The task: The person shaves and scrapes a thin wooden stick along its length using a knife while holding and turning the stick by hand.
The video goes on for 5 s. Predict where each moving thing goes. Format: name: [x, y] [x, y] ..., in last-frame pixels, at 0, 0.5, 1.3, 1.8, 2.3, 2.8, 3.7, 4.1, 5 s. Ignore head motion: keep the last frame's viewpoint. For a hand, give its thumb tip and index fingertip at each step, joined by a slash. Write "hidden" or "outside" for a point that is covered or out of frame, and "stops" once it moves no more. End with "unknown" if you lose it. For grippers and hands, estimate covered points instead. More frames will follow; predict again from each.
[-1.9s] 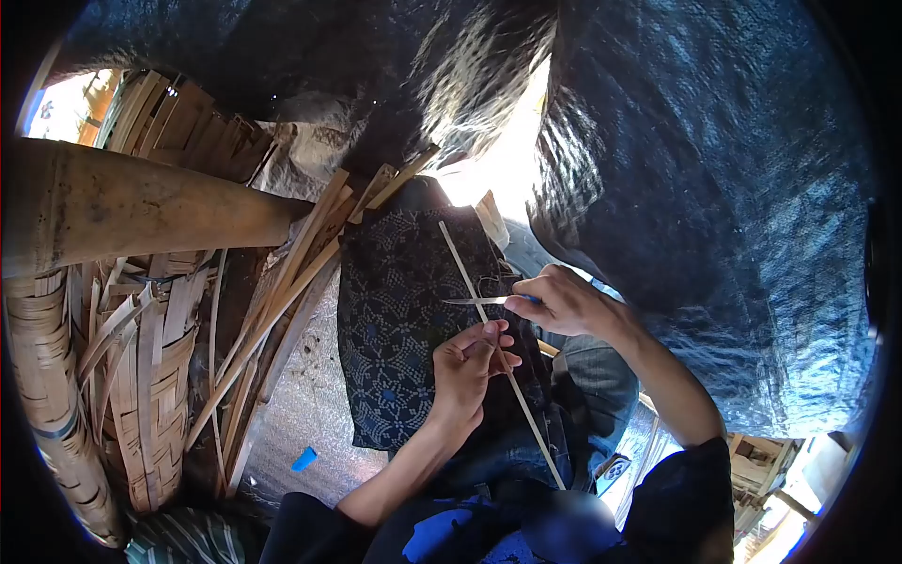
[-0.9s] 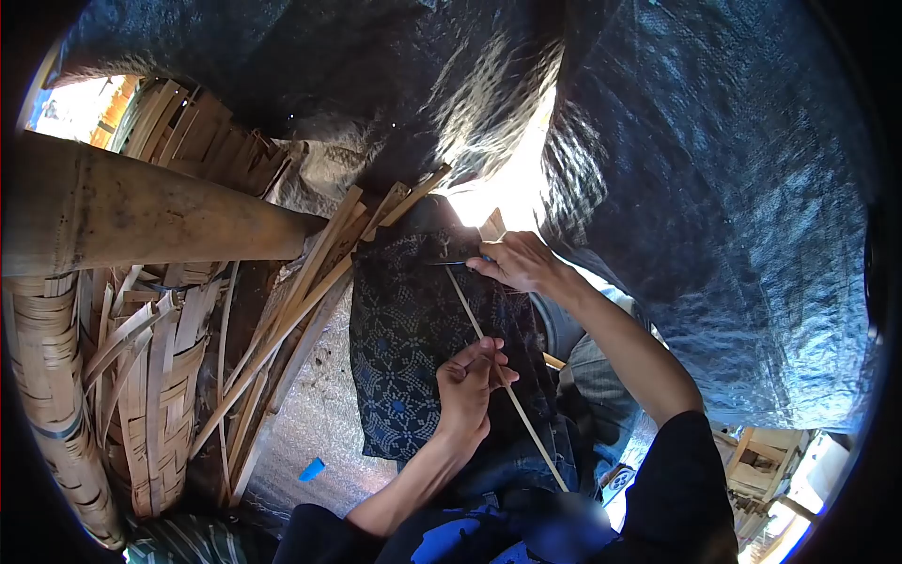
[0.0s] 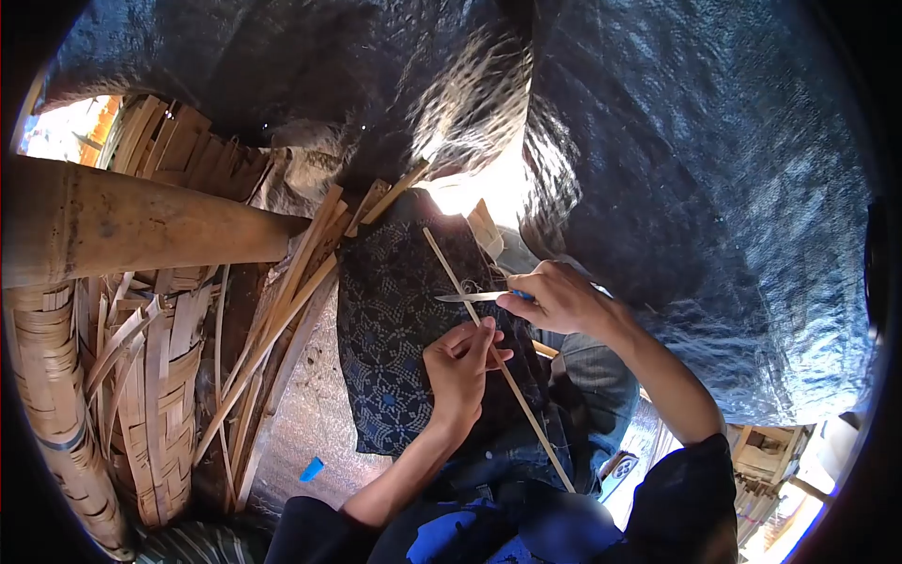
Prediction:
thin bamboo stick: [499, 358] [491, 372] [492, 383] [491, 394] [485, 402] stops
knife with blue handle: [503, 296] [474, 281] [508, 268] [521, 295] [526, 336] [499, 336] [461, 269] [462, 271] [457, 246]
left hand: [492, 321]/[497, 325] [480, 340]/[491, 340] [487, 356]/[495, 355] [485, 368]/[492, 363] [481, 379]/[488, 371] stops
right hand: [499, 302]/[525, 300] [474, 287]/[502, 284] [506, 250]/[518, 286] [516, 288]/[511, 327] [501, 357]/[502, 362] [465, 358]/[471, 349] [434, 289]/[452, 288] [438, 294]/[449, 292] [431, 262]/[442, 266]

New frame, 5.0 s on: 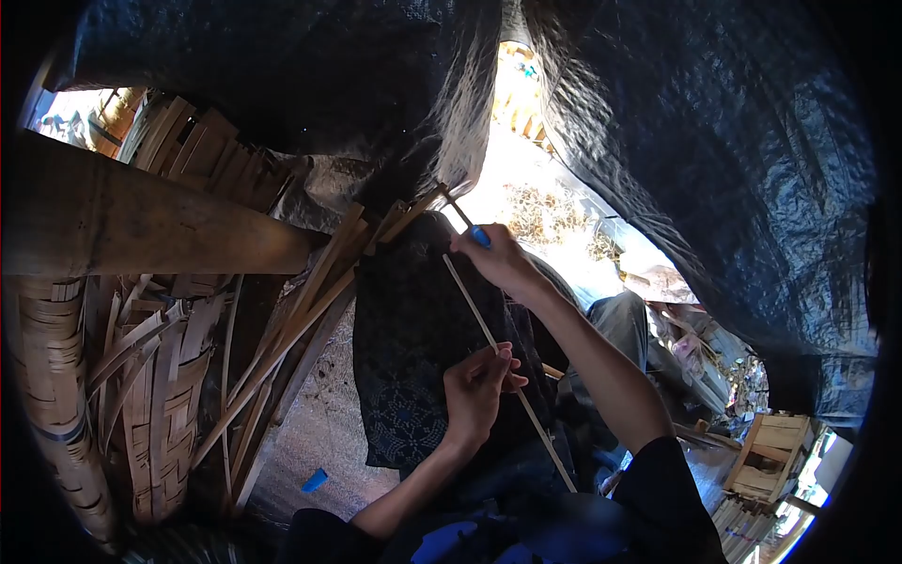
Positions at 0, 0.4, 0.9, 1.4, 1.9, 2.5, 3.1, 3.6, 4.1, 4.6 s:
thin bamboo stick: [510, 374] [511, 382] [510, 391] [513, 391] [510, 392] [510, 405] [513, 382] [509, 386] [507, 374] [511, 391]
knife with blue handle: [474, 230] [499, 301] [487, 288] [525, 253] [501, 309] [490, 290] [518, 310] [507, 316] [521, 315] [509, 332]
left hand: [506, 349]/[510, 347] [506, 352]/[511, 354] [503, 362]/[509, 363] [519, 381]/[524, 383] [505, 364]/[510, 367] [506, 371]/[511, 376] [509, 351]/[508, 355] [504, 354]/[504, 361] [494, 349]/[510, 356] [495, 363]/[512, 370]
right hand: [453, 243]/[460, 252] [495, 304]/[519, 307] [483, 293]/[510, 289] [516, 248]/[524, 260] [495, 310]/[521, 313] [480, 293]/[499, 288] [519, 309]/[537, 313] [504, 324]/[525, 317] [521, 317]/[527, 313] [508, 336]/[524, 331]

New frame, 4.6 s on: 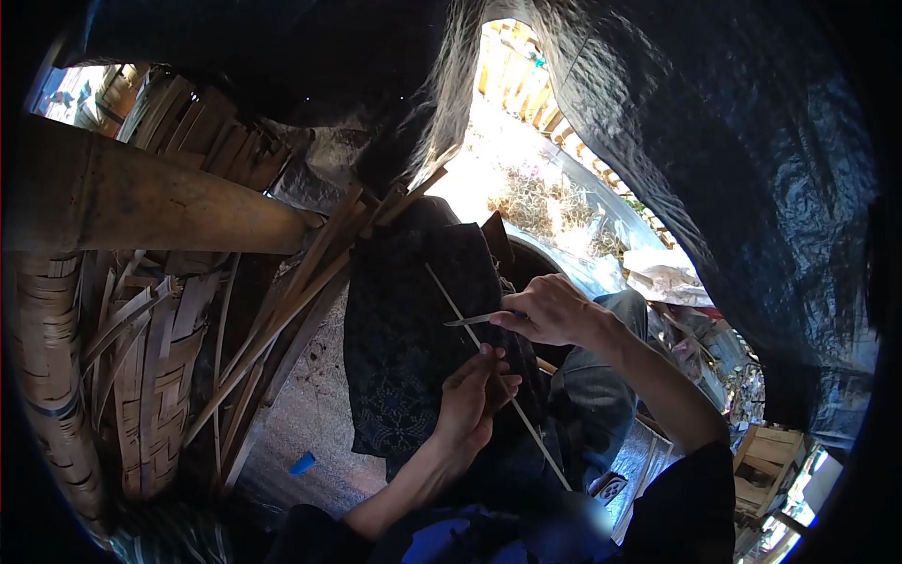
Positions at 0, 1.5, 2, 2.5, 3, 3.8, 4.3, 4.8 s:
thin bamboo stick: [499, 378] [513, 363] [515, 361] [512, 337] [514, 316] [506, 338] [496, 322] [535, 333]
knife with blue handle: [500, 316] [511, 290] [498, 276] [517, 242] [552, 329] [497, 287] [495, 277] [506, 236]
left hand: [483, 347]/[501, 356] [502, 325]/[511, 324] [505, 321]/[510, 323] [504, 307]/[511, 313] [481, 262]/[487, 266] [502, 317]/[509, 322] [500, 314]/[508, 320] [549, 339]/[554, 341]
right hand: [499, 320]/[516, 316] [508, 292]/[525, 295] [496, 279]/[516, 275] [500, 242]/[515, 259] [526, 338]/[534, 353] [495, 289]/[517, 285] [489, 285]/[511, 275] [499, 239]/[515, 239]

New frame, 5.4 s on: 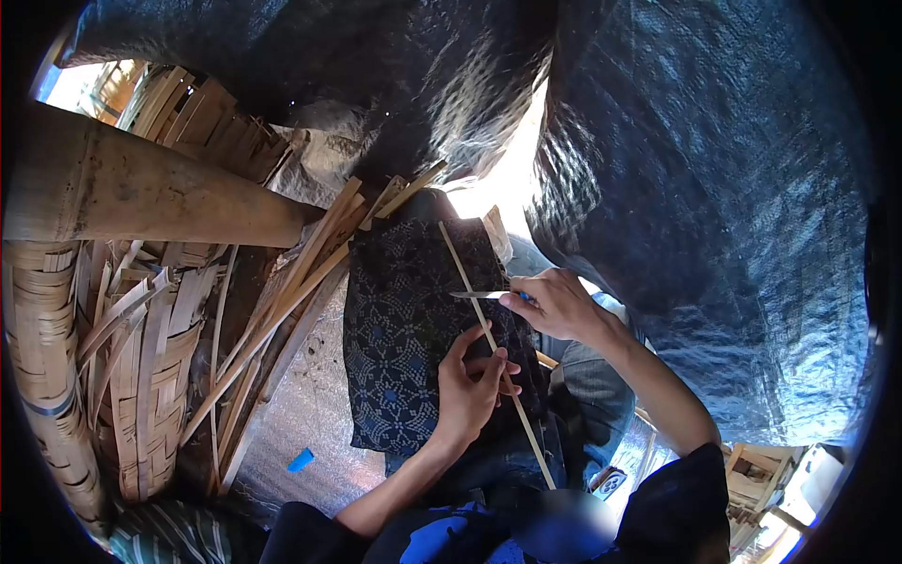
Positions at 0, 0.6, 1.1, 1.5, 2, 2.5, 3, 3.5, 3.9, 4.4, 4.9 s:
thin bamboo stick: [498, 355] [495, 361] [492, 357] [508, 355] [499, 352] [491, 353] [496, 355] [487, 345] [481, 344] [481, 352] [481, 358]
knife with blue handle: [510, 295] [496, 281] [498, 224] [485, 253] [515, 320] [508, 323] [483, 253] [495, 292] [495, 306] [507, 332] [506, 332]
left hand: [504, 349]/[489, 330] [502, 360]/[481, 334] [501, 356]/[494, 339] [519, 362]/[527, 362] [507, 349]/[518, 354] [504, 357]/[514, 364] [515, 378]/[526, 384] [497, 347]/[510, 349] [496, 357]/[508, 363] [493, 364]/[505, 371] [493, 369]/[505, 374]
right hand: [502, 294]/[523, 298] [481, 286]/[514, 286] [482, 216]/[491, 233] [459, 267]/[465, 283] [508, 328]/[536, 322] [499, 332]/[528, 324] [480, 255]/[504, 264] [476, 299]/[490, 314] [493, 303]/[512, 315] [498, 342]/[535, 333] [494, 341]/[530, 336]

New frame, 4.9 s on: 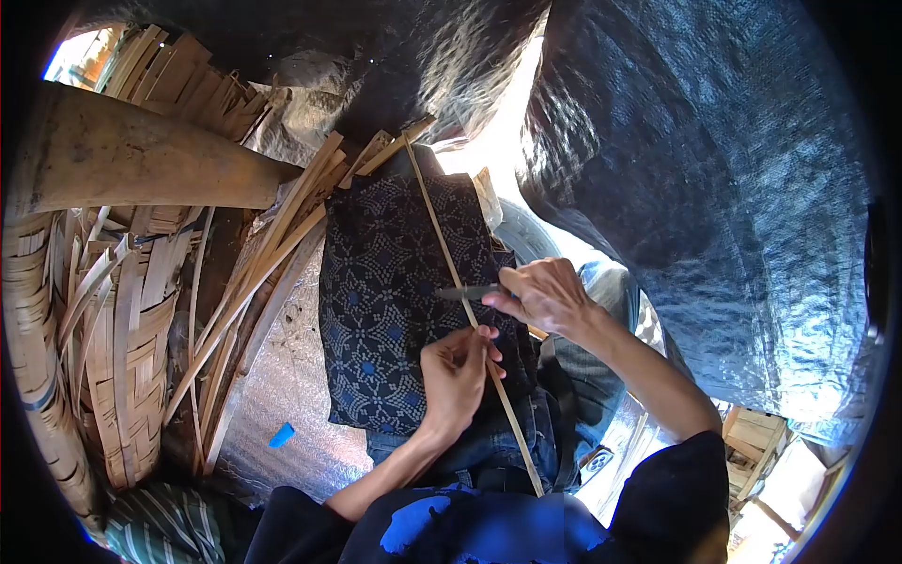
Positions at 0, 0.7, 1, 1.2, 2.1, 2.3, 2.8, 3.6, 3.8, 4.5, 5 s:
thin bamboo stick: [472, 317] [471, 319] [474, 312] [473, 311] [468, 311] [467, 309] [475, 316] [470, 313] [466, 305] [478, 307] [471, 299]
knife with blue handle: [498, 290] [477, 142] [511, 301] [509, 302] [469, 168] [486, 196] [499, 286] [468, 160] [487, 211] [498, 283] [500, 301]
left hand: [485, 329]/[498, 336] [488, 338]/[499, 343] [490, 331]/[501, 336] [489, 332]/[500, 336] [491, 341]/[503, 346] [486, 335]/[498, 339] [489, 341]/[499, 347] [492, 348]/[502, 352] [487, 339]/[498, 344] [504, 341]/[503, 334] [497, 335]/[489, 319]
right hand: [485, 300]/[523, 296] [476, 148]/[493, 176] [503, 301]/[530, 307] [490, 315]/[532, 308] [448, 161]/[494, 190] [487, 193]/[512, 223] [479, 294]/[526, 299] [444, 149]/[479, 179] [480, 203]/[486, 250] [497, 279]/[510, 291] [487, 310]/[526, 303]

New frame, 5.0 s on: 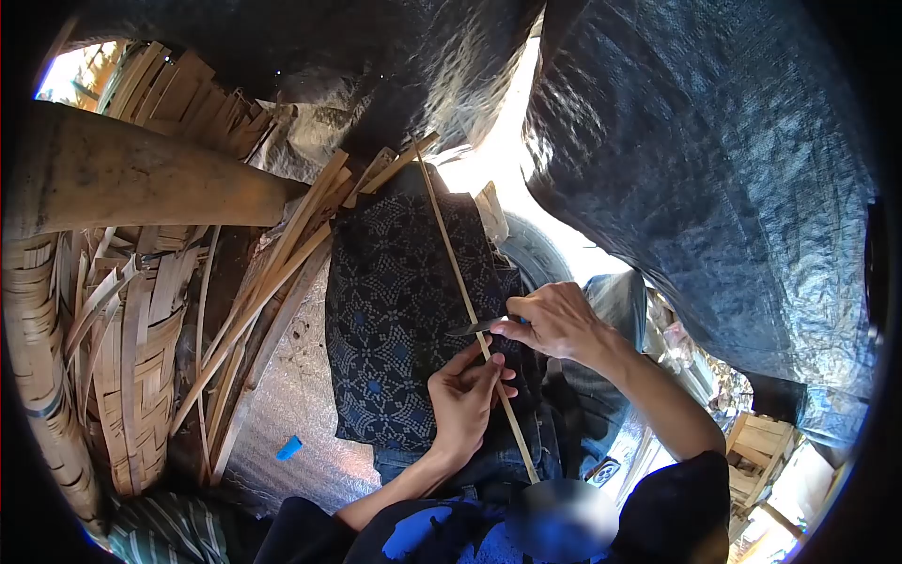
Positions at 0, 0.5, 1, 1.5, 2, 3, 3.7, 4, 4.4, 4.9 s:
thin bamboo stick: [475, 320] [479, 321] [486, 333] [490, 344] [486, 326] [482, 331] [473, 327] [469, 327] [478, 331] [471, 325]
knife with blue handle: [505, 321] [486, 257] [498, 239] [514, 311] [518, 321] [486, 254] [503, 332] [497, 330] [484, 231] [508, 338]
left hand: [501, 356]/[493, 339] [509, 375]/[502, 356] [505, 359]/[494, 339] [509, 370]/[517, 367] [516, 378]/[515, 362] [515, 390]/[512, 370] [504, 389]/[506, 369] [500, 386]/[501, 367] [511, 402]/[511, 382] [500, 396]/[508, 377]
right hand: [491, 331]/[531, 323] [476, 262]/[505, 265] [489, 230]/[491, 267] [514, 314]/[528, 318] [501, 331]/[545, 329] [477, 256]/[502, 259] [490, 339]/[520, 334] [485, 340]/[517, 330] [476, 230]/[503, 248] [503, 342]/[516, 341]

